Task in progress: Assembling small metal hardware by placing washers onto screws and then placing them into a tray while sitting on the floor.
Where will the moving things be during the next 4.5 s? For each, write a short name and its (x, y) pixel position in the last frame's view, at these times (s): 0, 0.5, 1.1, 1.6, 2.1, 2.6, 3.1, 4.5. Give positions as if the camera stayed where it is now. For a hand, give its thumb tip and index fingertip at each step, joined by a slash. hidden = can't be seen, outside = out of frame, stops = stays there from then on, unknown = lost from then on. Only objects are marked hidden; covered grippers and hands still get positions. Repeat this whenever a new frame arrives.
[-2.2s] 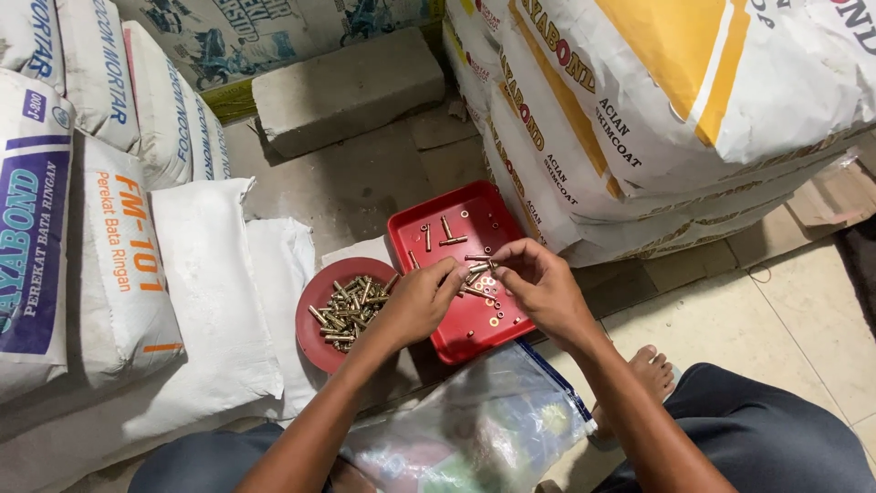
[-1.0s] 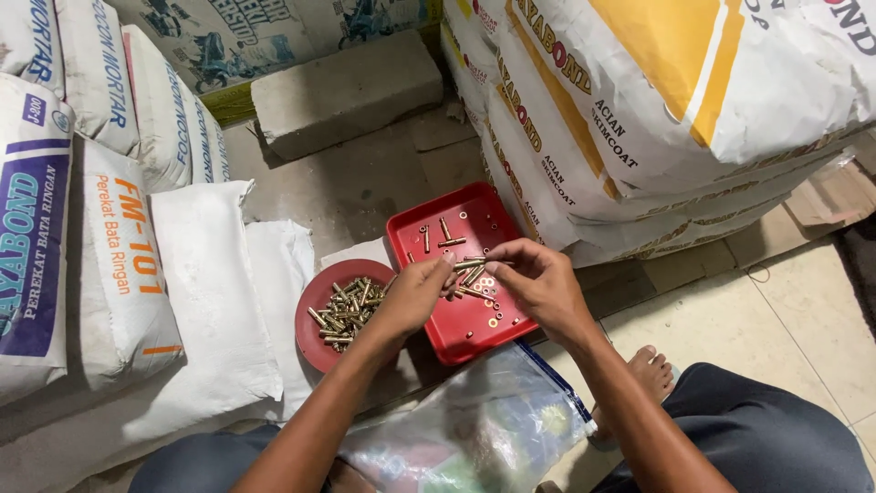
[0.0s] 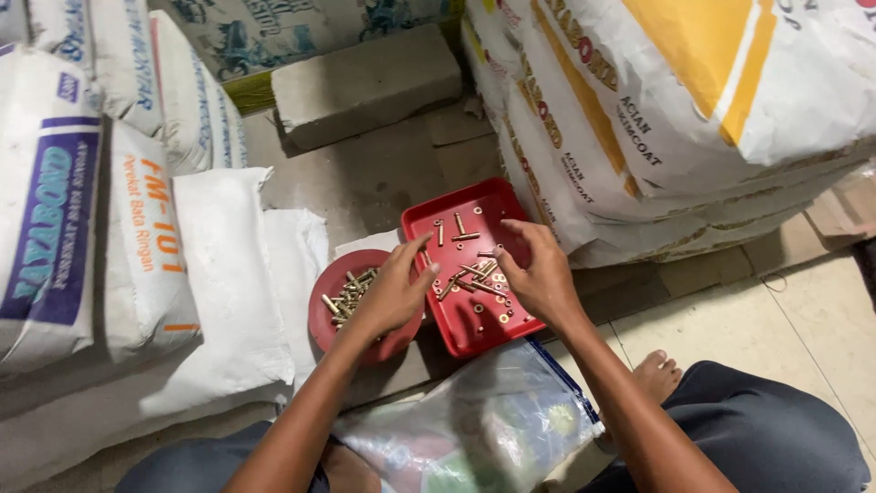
brass anchor bolt: hidden hidden hidden (439, 275) (498, 266) (502, 281) (496, 275) (501, 267)
left hand: (434, 273)/(430, 238) (375, 348)/(370, 329) (380, 342)/(373, 333) (440, 288)/(444, 277) (494, 269)/(495, 259) (503, 282)/(494, 303) (481, 274)/(471, 309) (481, 265)/(475, 300)
right hand: (496, 255)/(501, 222) (410, 325)/(404, 315) (392, 333)/(397, 320) (447, 294)/(448, 276) (511, 274)/(505, 280) (516, 267)/(501, 293) (511, 266)/(502, 288) (521, 264)/(510, 278)

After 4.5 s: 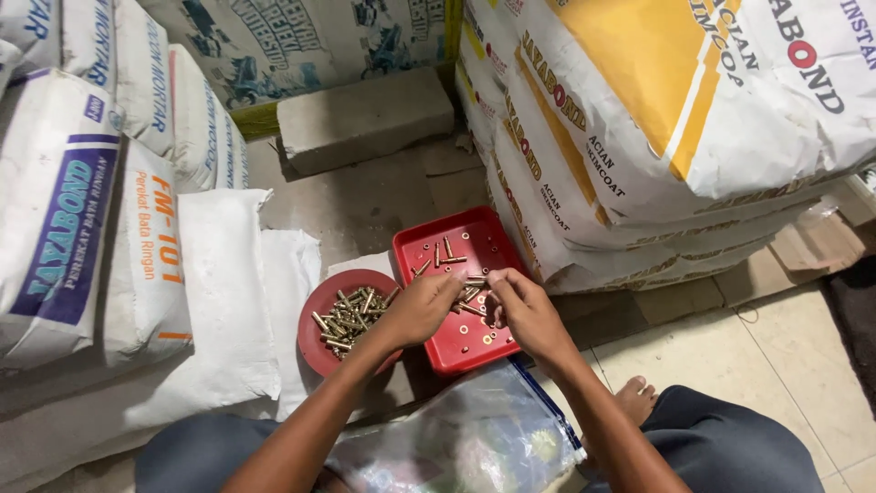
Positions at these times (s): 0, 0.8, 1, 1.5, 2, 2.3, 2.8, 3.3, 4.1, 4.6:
brass anchor bolt: (475, 282) (464, 306) (462, 302) (468, 296) (465, 288) (458, 288) (447, 280) (456, 281) hidden hidden
left hand: (457, 279)/(450, 312) (445, 296)/(448, 328) (446, 297)/(454, 322) (448, 281)/(443, 316) (443, 284)/(444, 309) (438, 278)/(440, 311) (430, 269)/(428, 301) (440, 270)/(433, 303) (418, 313)/(417, 320) (365, 351)/(368, 344)
right hand: (494, 280)/(484, 293) (483, 302)/(474, 304) (482, 298)/(473, 305) (485, 294)/(475, 292) (475, 290)/(475, 278) (474, 284)/(468, 280) (473, 270)/(474, 244) (478, 277)/(474, 253) (482, 312)/(474, 300) (397, 337)/(390, 330)

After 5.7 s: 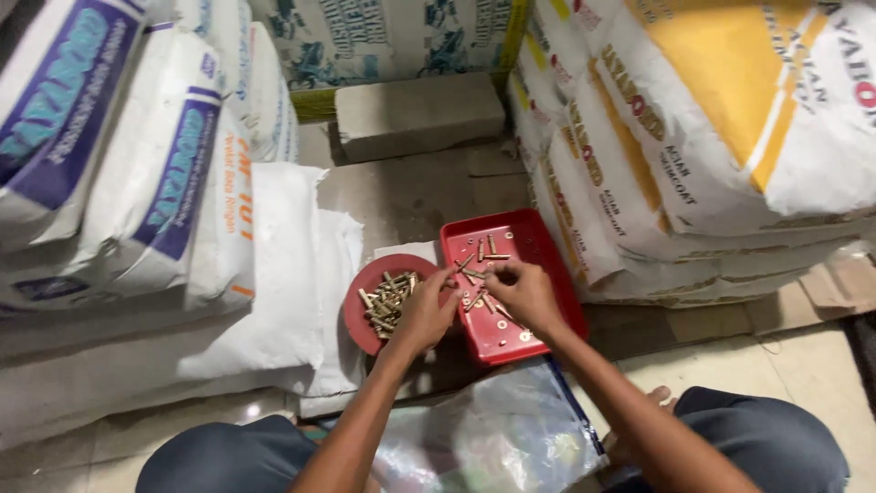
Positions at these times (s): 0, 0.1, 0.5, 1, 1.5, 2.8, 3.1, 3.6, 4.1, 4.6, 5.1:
brass anchor bolt: (474, 274) (497, 268) (533, 273) (525, 279) (518, 279) (520, 272) (519, 267) stops
left hand: (462, 293)/(460, 274) (485, 287)/(484, 270) (519, 268)/(516, 287) (518, 270)/(506, 287) (509, 268)/(507, 298) (508, 263)/(507, 293) (505, 257)/(505, 286) (505, 250)/(505, 280) (506, 255)/(505, 283) (507, 254)/(504, 283) (500, 259)/(500, 283)
right hand: (488, 284)/(486, 276) (515, 274)/(510, 267) (549, 269)/(537, 270) (532, 274)/(528, 297) (529, 275)/(526, 289) (533, 275)/(529, 293) (531, 268)/(528, 269) (531, 270)/(524, 262) (534, 264)/(526, 278) (533, 270)/(527, 269) (532, 267)/(525, 255)

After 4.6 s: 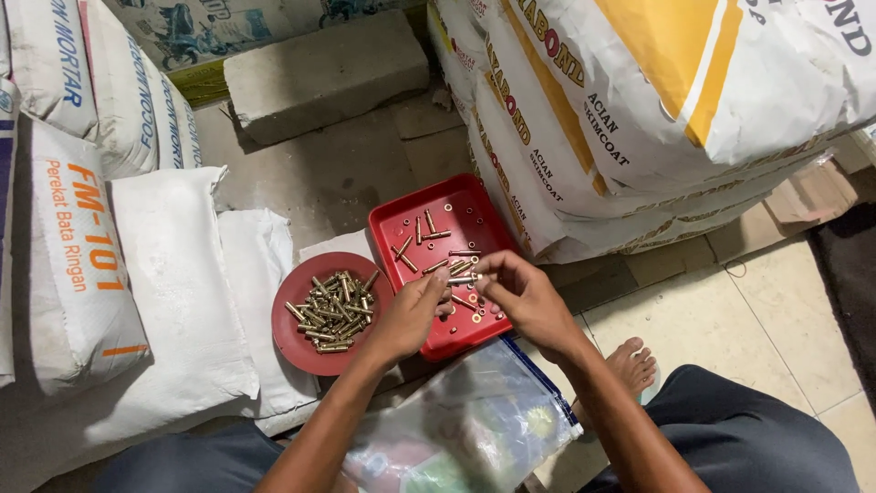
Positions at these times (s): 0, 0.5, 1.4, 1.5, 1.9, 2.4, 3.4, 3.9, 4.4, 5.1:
brass anchor bolt: (463, 279) (457, 277) (445, 274) (448, 276) (448, 273) (451, 276) hidden hidden hidden hidden
left hand: (442, 269)/(442, 306) (437, 272)/(439, 303) (427, 258)/(420, 293) (432, 260)/(424, 293) (432, 263)/(426, 292) (435, 262)/(429, 292) (431, 285)/(440, 298) (348, 327)/(342, 318) (326, 350)/(336, 327) (359, 347)/(354, 328)
right hand: (479, 280)/(473, 278) (475, 278)/(468, 263) (463, 284)/(459, 265) (464, 282)/(463, 256) (464, 281)/(458, 264) (470, 276)/(460, 271) (435, 382)/(402, 352) unknown

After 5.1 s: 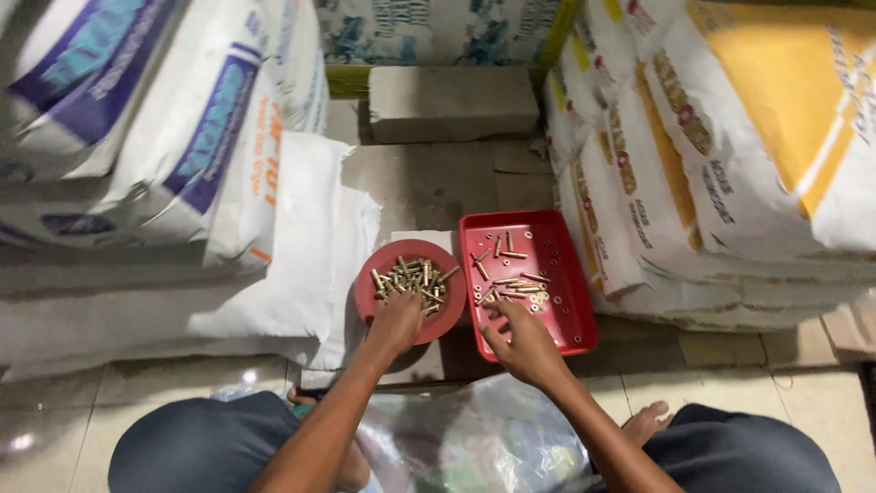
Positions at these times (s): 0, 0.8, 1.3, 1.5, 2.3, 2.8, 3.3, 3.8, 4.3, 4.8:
brass anchor bolt: hidden (540, 289) (549, 292) (555, 292) (576, 283) (596, 286) (585, 314) (573, 296) (544, 274) (542, 273)
left hand: (420, 323)/(419, 306) (538, 285)/(547, 288) (546, 309)/(550, 295) (548, 299)/(550, 297) (567, 284)/(555, 311) (598, 305)/(578, 327) (580, 321)/(561, 349) (558, 298)/(546, 316) (523, 264)/(537, 286) (529, 266)/(526, 290)
right hand: (483, 331)/(485, 309) (541, 303)/(542, 298) (554, 291)/(549, 316) (562, 288)/(558, 312) (592, 289)/(590, 320) (612, 294)/(603, 317) (596, 305)/(592, 338) (583, 286)/(597, 317) (566, 259)/(561, 272) (558, 270)/(545, 275)

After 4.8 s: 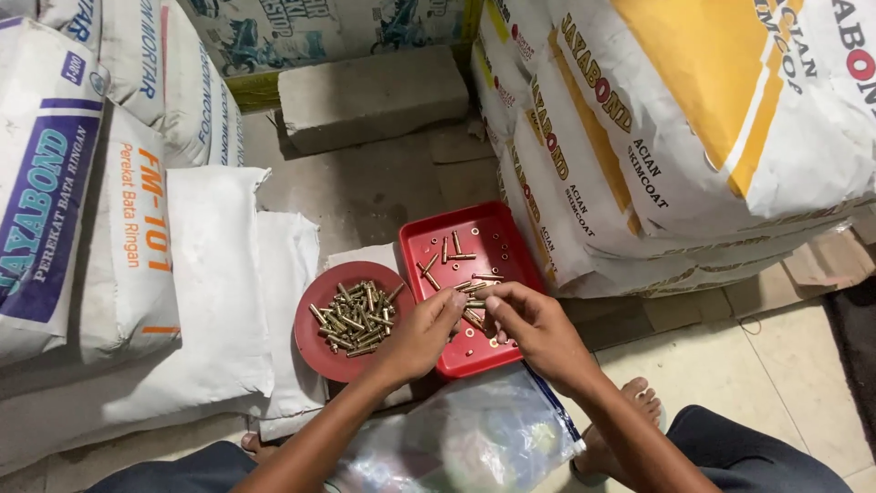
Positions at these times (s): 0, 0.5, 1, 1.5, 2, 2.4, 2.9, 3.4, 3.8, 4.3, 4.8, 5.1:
brass anchor bolt: (475, 304) (480, 315) (472, 308) (469, 301) (468, 297) (468, 288) (471, 283) (477, 275) (471, 271) (477, 277) hidden hidden
left hand: (459, 298)/(461, 325) (462, 309)/(463, 336) (453, 299)/(457, 330) (451, 295)/(453, 325) (450, 289)/(452, 321) (448, 284)/(456, 311) (453, 281)/(459, 310) (463, 281)/(468, 275) (454, 264)/(462, 292) (460, 272)/(466, 298) (448, 287)/(446, 249) (367, 305)/(367, 295)
right hand: (490, 300)/(478, 307) (494, 312)/(486, 305) (488, 309)/(482, 312) (484, 306)/(479, 286) (485, 297)/(479, 292) (484, 289)/(482, 265) (488, 278)/(484, 259) (494, 275)/(493, 272) (499, 271)/(496, 247) (497, 282)/(498, 247) (495, 290)/(500, 254) (433, 328)/(428, 307)

